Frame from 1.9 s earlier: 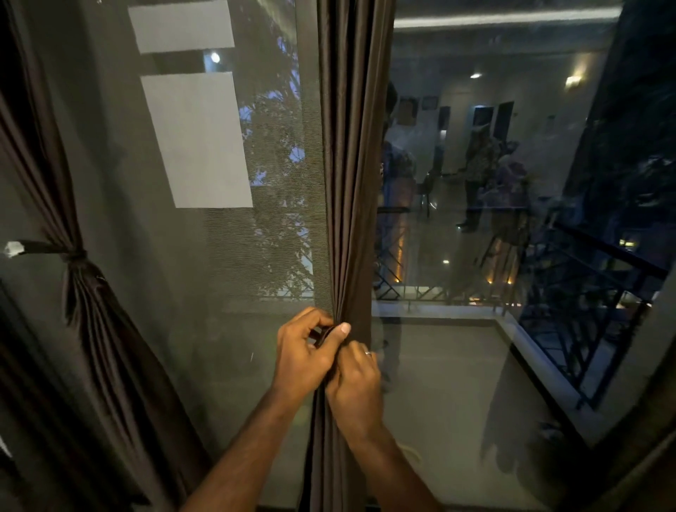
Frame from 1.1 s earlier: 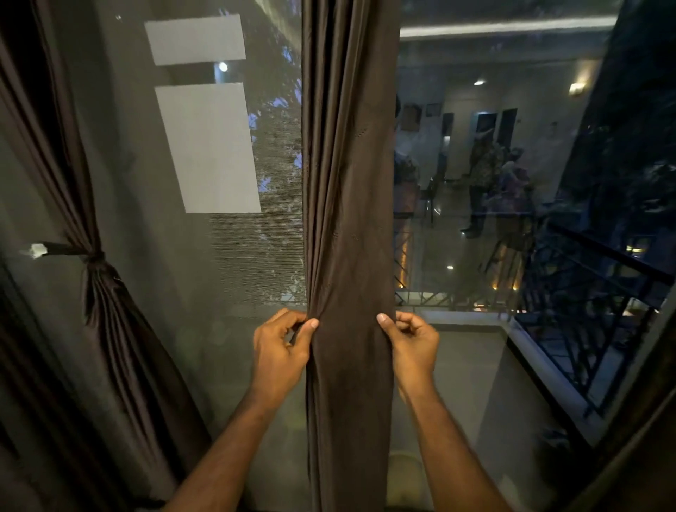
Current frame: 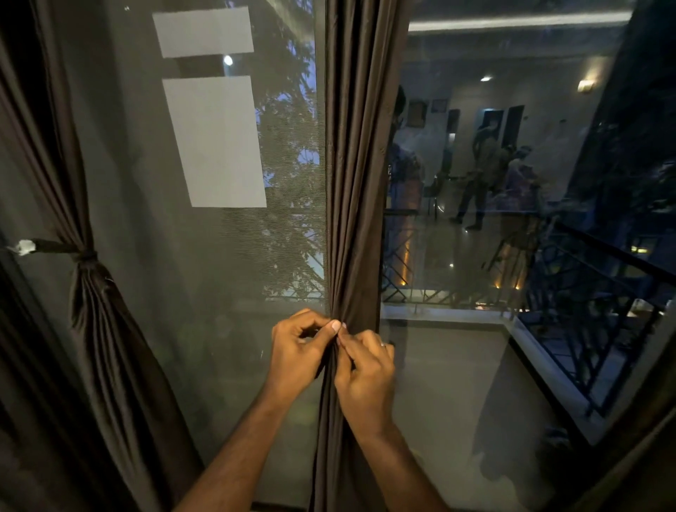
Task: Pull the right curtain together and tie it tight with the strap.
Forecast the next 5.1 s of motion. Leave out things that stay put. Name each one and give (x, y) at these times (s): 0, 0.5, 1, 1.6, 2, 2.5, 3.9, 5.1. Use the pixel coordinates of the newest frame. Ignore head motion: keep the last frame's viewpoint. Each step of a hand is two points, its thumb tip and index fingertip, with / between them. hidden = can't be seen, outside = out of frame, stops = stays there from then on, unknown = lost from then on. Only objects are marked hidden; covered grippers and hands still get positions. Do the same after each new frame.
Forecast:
dark brown curtain: (354, 264) (343, 259) (345, 263) (352, 260) (350, 258) (342, 259) (339, 265) (323, 259)
left hand: (334, 323)/(338, 329) (322, 318)/(318, 333) (318, 316)/(314, 329) (331, 319)/(331, 328) (336, 319)/(330, 330) (315, 314)/(311, 327) (321, 318)/(312, 330) (308, 314)/(304, 330)
right hand: (347, 339)/(338, 327) (337, 345)/(325, 328) (370, 324)/(370, 317) (340, 336)/(335, 328) (341, 347)/(329, 333) (361, 329)/(358, 330) (358, 324)/(375, 301) (315, 343)/(312, 323)

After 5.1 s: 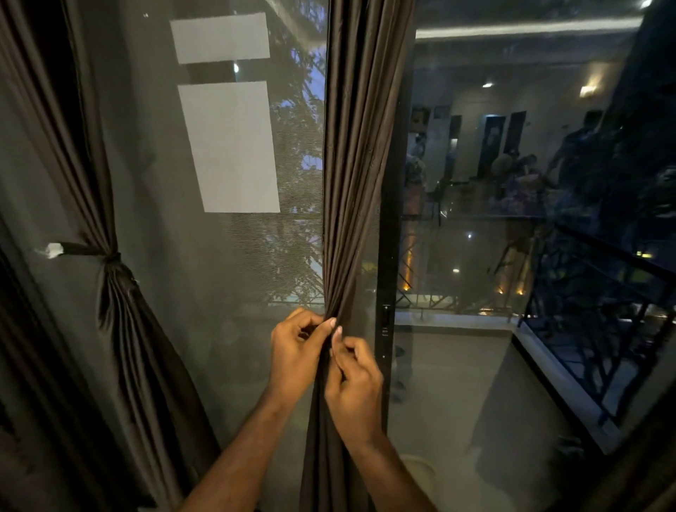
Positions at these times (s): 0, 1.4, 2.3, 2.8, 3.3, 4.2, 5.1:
dark brown curtain: (344, 264) (346, 269) (353, 260) (338, 263) (342, 263) (348, 255) (329, 274)
brown fabric tie strap: hidden (290, 375) (353, 350) (337, 328) (342, 332) (338, 315) (330, 333)
left hand: (329, 320)/(325, 336) (330, 325)/(324, 335) (336, 308)/(332, 318) (344, 318)/(335, 331) (330, 320)/(331, 332) (343, 325)/(330, 318) (325, 325)/(329, 336)
right hand: (337, 349)/(333, 329) (354, 323)/(346, 316) (349, 318)/(339, 329) (335, 333)/(322, 338) (345, 335)/(338, 321) (347, 322)/(340, 314) (339, 341)/(341, 335)

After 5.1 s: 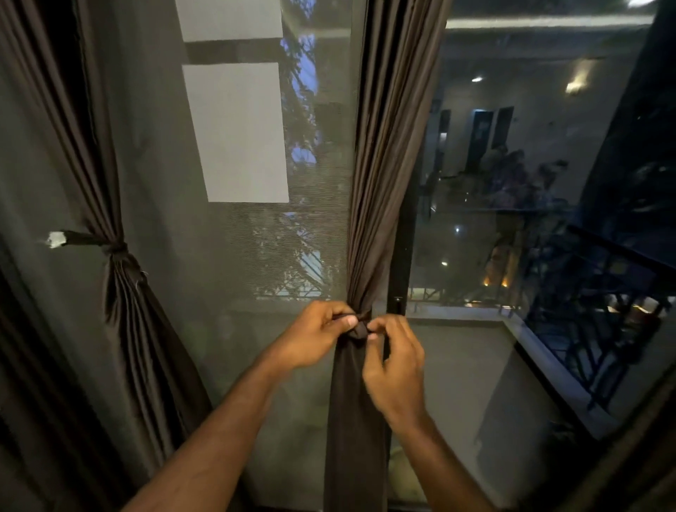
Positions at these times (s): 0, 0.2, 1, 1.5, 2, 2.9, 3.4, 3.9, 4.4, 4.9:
dark brown curtain: (369, 264) (363, 272) (365, 272) (369, 234) (357, 233) (378, 236) (413, 252) hidden hidden hidden
brown fabric tie strap: (360, 326) (361, 332) (356, 323) (353, 281) (340, 286) (366, 285) (414, 298) hidden hidden hidden
left hand: (352, 318)/(358, 330) (354, 322)/(359, 334) (353, 318)/(363, 318) (339, 249)/(348, 263) (324, 260)/(330, 262) (340, 265)/(335, 286) (417, 276)/(382, 296) (596, 238)/(555, 251) outside outside
right hand: (371, 335)/(373, 329) (348, 344)/(361, 340) (369, 324)/(353, 334) (365, 299)/(358, 329) (354, 304)/(351, 334) (377, 304)/(383, 304) (423, 313)/(425, 298) (624, 276)/(625, 260) outside outside

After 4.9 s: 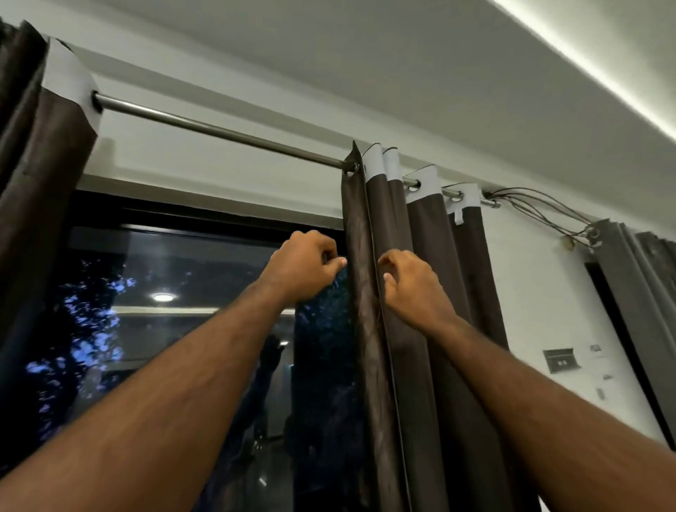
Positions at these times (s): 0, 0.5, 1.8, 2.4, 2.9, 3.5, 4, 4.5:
dark brown curtain: (433, 359) (417, 329) (413, 297) (382, 316) (410, 295) (375, 316) (371, 313) (325, 320)
left hand: (345, 259)/(331, 269) (374, 262)/(354, 267) (286, 243)/(286, 243) (299, 244)/(297, 244) (304, 246)/(299, 242) (314, 251)/(307, 256) (306, 255)/(299, 247) (292, 251)/(280, 257)
right hand: (385, 273)/(379, 265) (401, 250)/(401, 240) (300, 248)/(295, 254) (366, 233)/(380, 225) (337, 243)/(332, 246) (318, 254)/(301, 243) (387, 262)/(394, 249) (294, 245)/(287, 230)

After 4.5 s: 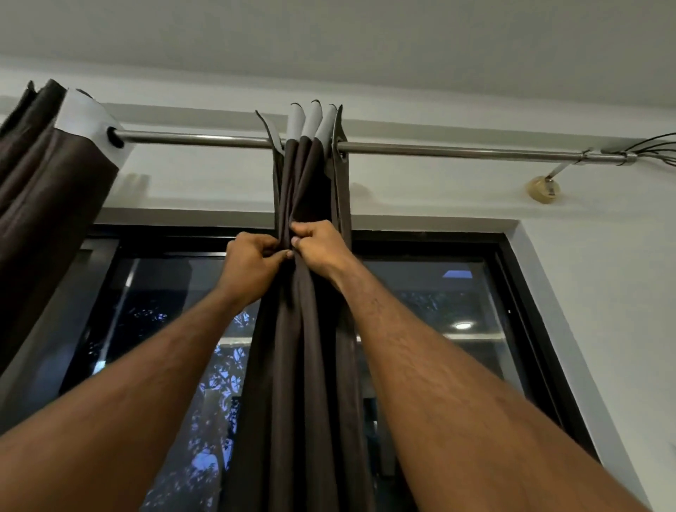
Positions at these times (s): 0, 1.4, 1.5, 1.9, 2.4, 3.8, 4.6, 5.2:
dark brown curtain: (304, 338) outside outside outside outside outside outside outside
left hand: (289, 252)/(278, 262) (285, 471)/(286, 437) outside outside outside outside outside outside
right hand: (296, 245)/(291, 229) (309, 459)/(310, 413) outside outside outside outside outside unknown

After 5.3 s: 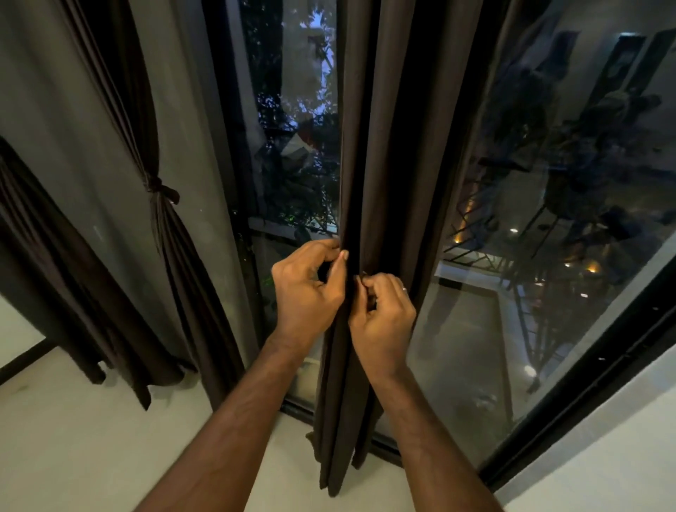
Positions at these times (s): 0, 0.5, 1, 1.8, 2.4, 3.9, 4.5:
dark brown curtain: (393, 201) (380, 204) (370, 201) (373, 224) (380, 219) (355, 199) (365, 208)
left hand: (338, 250)/(338, 249) (332, 254)/(327, 254) (302, 240)/(294, 249) (305, 255)/(303, 261) (314, 254)/(308, 260) (318, 246)/(310, 253) (326, 251)/(333, 245)
right hand: (363, 281)/(363, 293) (325, 282)/(326, 292) (381, 273)/(397, 268) (315, 283)/(311, 285) (315, 298)/(314, 295) (349, 273)/(345, 284) (335, 277)/(331, 281)

